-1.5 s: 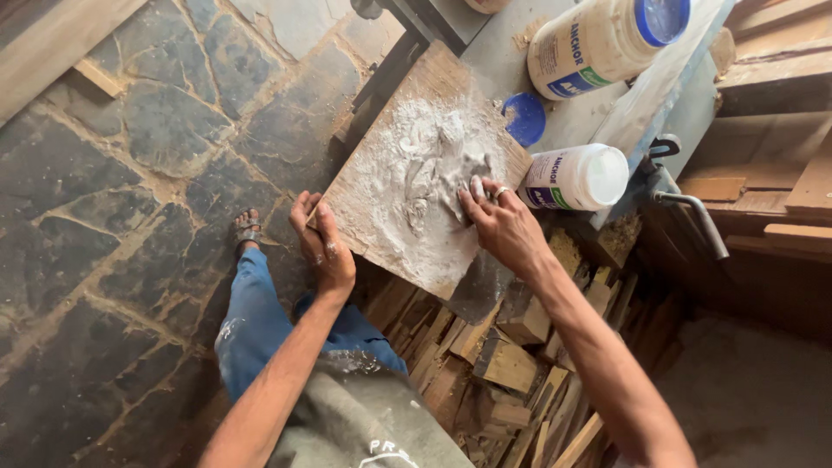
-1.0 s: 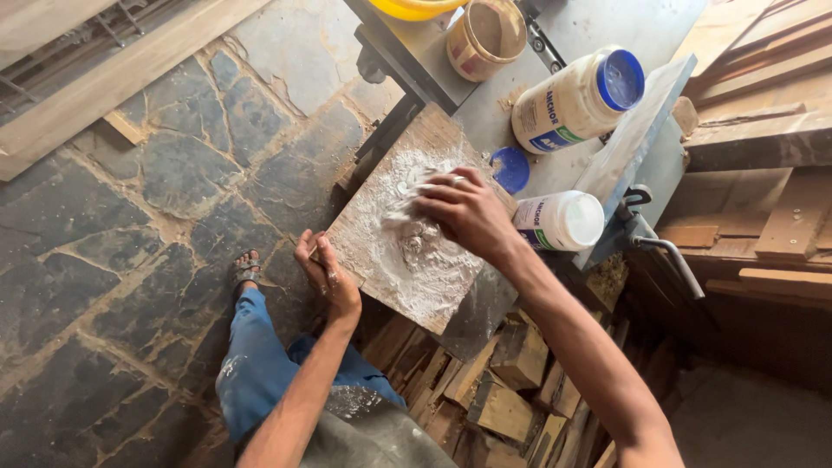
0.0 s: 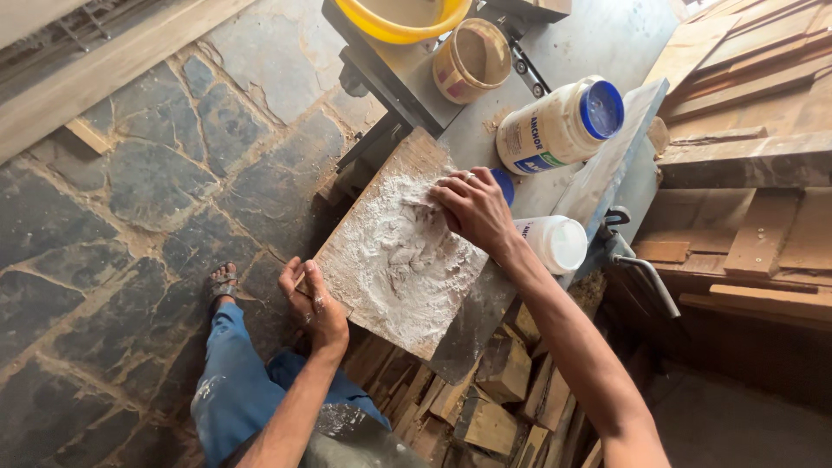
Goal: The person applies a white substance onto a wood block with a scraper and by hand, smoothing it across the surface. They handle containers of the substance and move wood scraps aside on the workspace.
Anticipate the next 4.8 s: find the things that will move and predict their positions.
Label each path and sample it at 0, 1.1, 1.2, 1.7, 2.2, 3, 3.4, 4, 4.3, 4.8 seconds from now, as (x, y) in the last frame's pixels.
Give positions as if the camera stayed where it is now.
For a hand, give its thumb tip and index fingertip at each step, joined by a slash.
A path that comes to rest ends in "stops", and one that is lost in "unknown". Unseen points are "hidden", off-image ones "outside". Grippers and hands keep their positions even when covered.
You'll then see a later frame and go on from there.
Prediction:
putty-coated metal scraper: (433, 199) (450, 255) (460, 247) (440, 275) (415, 232) (471, 284) (423, 293) (444, 221) (429, 252) (441, 178)
left hand: (310, 265)/(298, 259) (308, 268)/(300, 261) (310, 269)/(302, 262) (315, 264)/(309, 259) (319, 264)/(309, 260) (313, 261)/(297, 242) (309, 262)/(313, 237) (305, 250)/(309, 224) (331, 222)/(328, 200) (334, 228)/(331, 210)
right hand: (439, 202)/(432, 190) (452, 250)/(446, 257) (465, 247)/(455, 252) (445, 292)/(425, 273) (421, 243)/(408, 229) (479, 275)/(469, 288) (433, 286)/(430, 305) (456, 232)/(452, 216) (442, 284)/(428, 259) (456, 186)/(453, 177)

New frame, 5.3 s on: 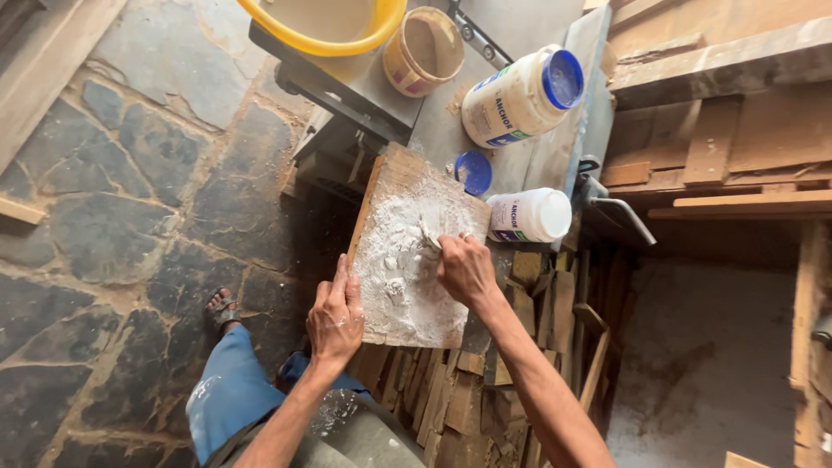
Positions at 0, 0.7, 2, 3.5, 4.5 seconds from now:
putty-coated metal scraper: (432, 242) (446, 275) (424, 216) (457, 237) (448, 226)
right hand: (452, 247)/(447, 249) (468, 268)/(459, 276) (445, 216)/(435, 210) (457, 242)/(460, 231) (465, 220)/(461, 223)

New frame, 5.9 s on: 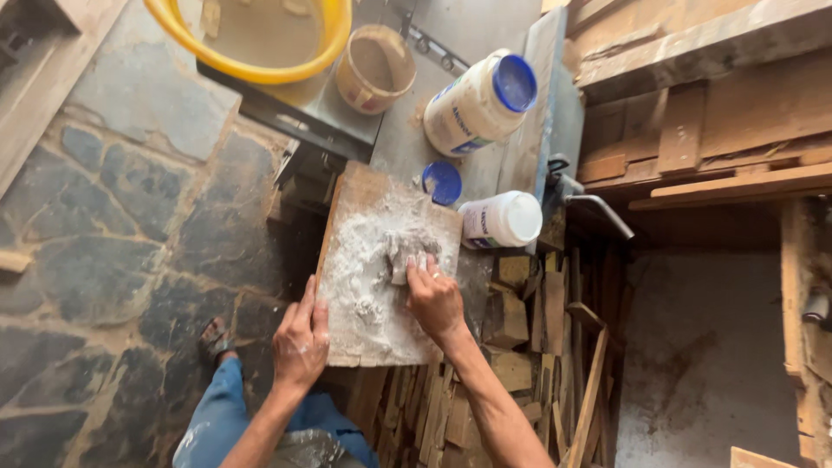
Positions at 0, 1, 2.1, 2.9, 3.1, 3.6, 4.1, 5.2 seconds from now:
putty-coated metal scraper: (412, 263) (416, 248) (414, 261) (401, 279) (414, 271) (401, 282) (440, 241) (430, 285)
right hand: (422, 269)/(414, 258) (423, 247)/(421, 245) (443, 259)/(431, 262) (403, 279)/(409, 285) (442, 263)/(425, 263) (414, 293)/(400, 292) (448, 240)/(443, 235) (439, 284)/(436, 278)

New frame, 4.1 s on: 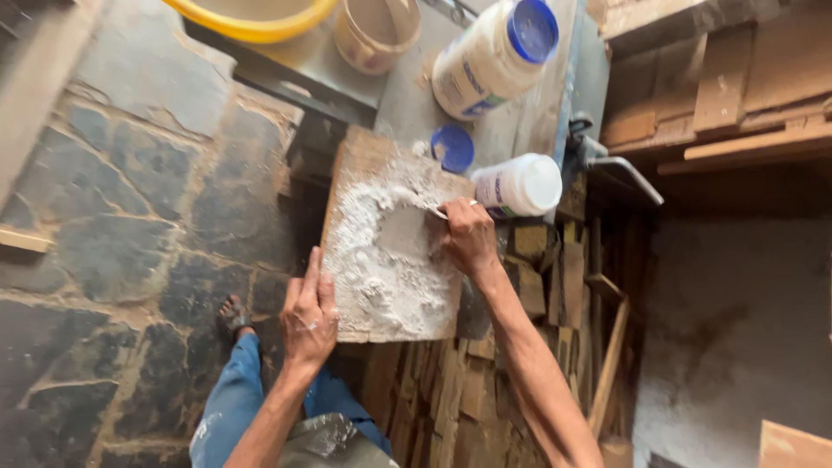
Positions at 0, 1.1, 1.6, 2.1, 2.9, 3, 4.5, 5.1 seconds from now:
putty-coated metal scraper: (443, 216) (434, 263) (425, 228) (449, 275) (428, 266) (455, 245) (408, 280) (403, 252)
left hand: (327, 276)/(315, 247) (316, 279)/(305, 253) (322, 288)/(311, 261) (326, 310)/(303, 286) (355, 394)/(309, 380) (362, 381)/(317, 361) (318, 271)/(313, 288) (317, 261)/(311, 276)
right hand: (452, 215)/(446, 209) (444, 262)/(441, 256) (438, 240)/(428, 219) (458, 280)/(442, 269) (468, 272)/(449, 290) (482, 264)/(463, 274) (437, 266)/(426, 283) (425, 265)/(408, 251)

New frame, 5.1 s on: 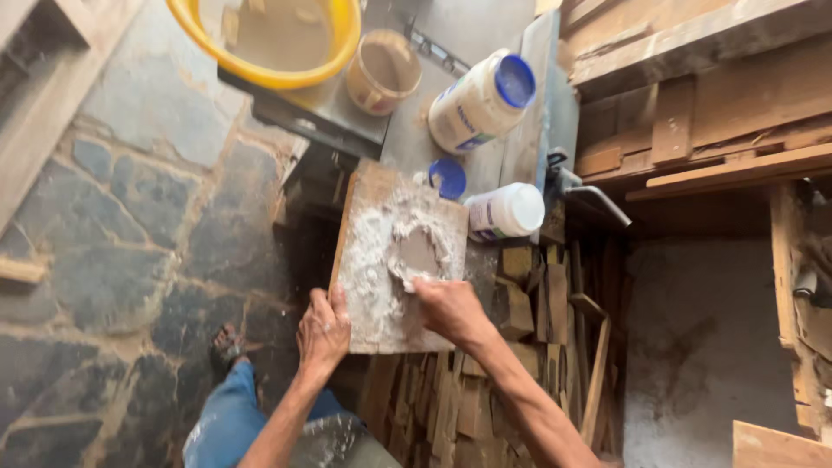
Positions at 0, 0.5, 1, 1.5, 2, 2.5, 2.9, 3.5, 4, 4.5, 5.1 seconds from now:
putty-coated metal scraper: (415, 285) (439, 231) (422, 294) (438, 262) (439, 231) (414, 243) (416, 298) (419, 292) (465, 236) (448, 276) (481, 275)
right hand: (435, 297)/(419, 284) (452, 228)/(444, 223) (438, 294)/(426, 293) (445, 281)/(430, 261) (457, 224)/(453, 229) (421, 238)/(421, 238) (436, 297)/(425, 295) (424, 305)/(421, 302) (475, 239)/(468, 238) (460, 286)/(456, 283) (493, 287)/(495, 282)

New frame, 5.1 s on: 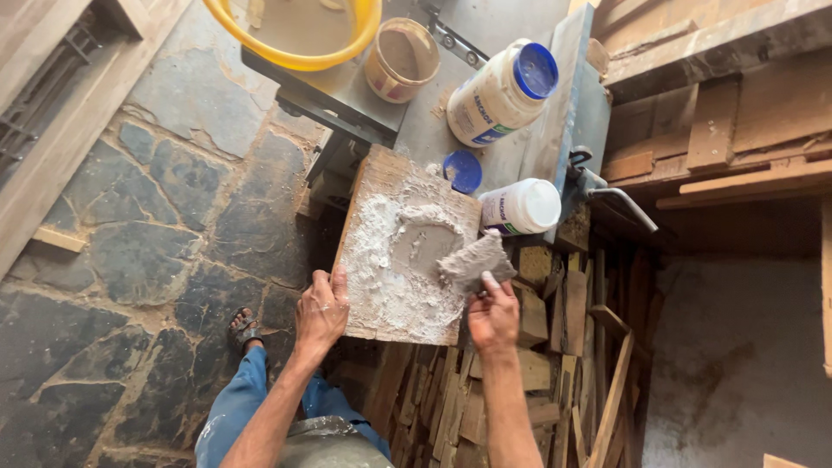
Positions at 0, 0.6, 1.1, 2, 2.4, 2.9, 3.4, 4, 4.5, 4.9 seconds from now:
putty-coated metal scraper: (477, 264) (490, 257) (448, 234) (428, 196) (411, 240) (452, 207) (446, 257) (432, 248) (456, 211) (453, 277)
right hand: (489, 277)/(491, 273) (511, 259)/(502, 265) (463, 237)/(462, 244) (452, 197)/(439, 188) (411, 240)/(428, 245) (470, 238)/(459, 218) (468, 250)/(460, 253) (450, 245)/(450, 260) (475, 233)/(469, 210) (469, 287)/(454, 276)

